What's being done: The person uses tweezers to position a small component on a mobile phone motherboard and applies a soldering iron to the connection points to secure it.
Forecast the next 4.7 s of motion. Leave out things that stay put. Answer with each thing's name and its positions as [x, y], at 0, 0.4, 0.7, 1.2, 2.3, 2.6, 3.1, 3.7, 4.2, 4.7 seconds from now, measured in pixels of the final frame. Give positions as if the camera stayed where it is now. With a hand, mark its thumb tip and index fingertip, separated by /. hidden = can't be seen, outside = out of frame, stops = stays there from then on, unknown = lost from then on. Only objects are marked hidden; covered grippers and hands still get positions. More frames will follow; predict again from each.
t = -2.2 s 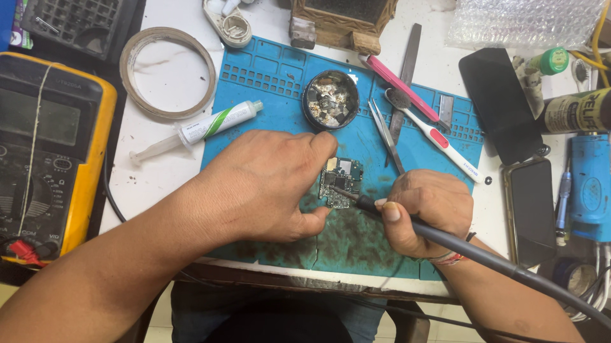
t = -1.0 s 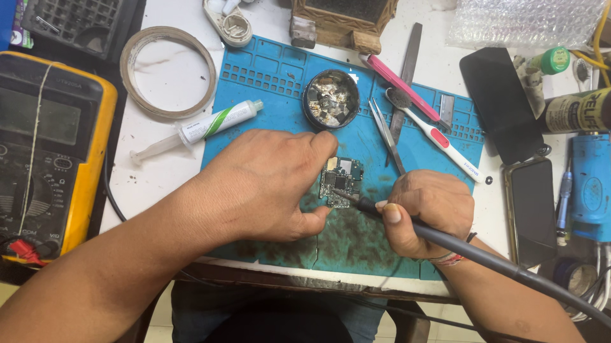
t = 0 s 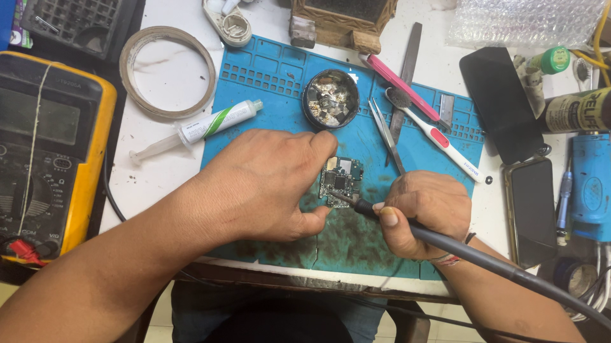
small green circuit board: [341, 183] [341, 183] [341, 183] [341, 182] [341, 182] [342, 184] [329, 174] [293, 166] [302, 171] [315, 178]
dark gray soldering iron: [447, 244] [447, 244] [446, 244] [447, 243] [446, 245] [448, 248] [469, 170] [434, 131] [439, 181] [435, 215]
left hand: [321, 216]/[314, 161] [322, 216]/[313, 161] [322, 216]/[313, 161] [322, 216]/[314, 161] [321, 217]/[314, 160] [322, 219]/[318, 160] [318, 205]/[290, 152] [290, 188]/[276, 140] [281, 197]/[293, 142] [305, 204]/[307, 151]

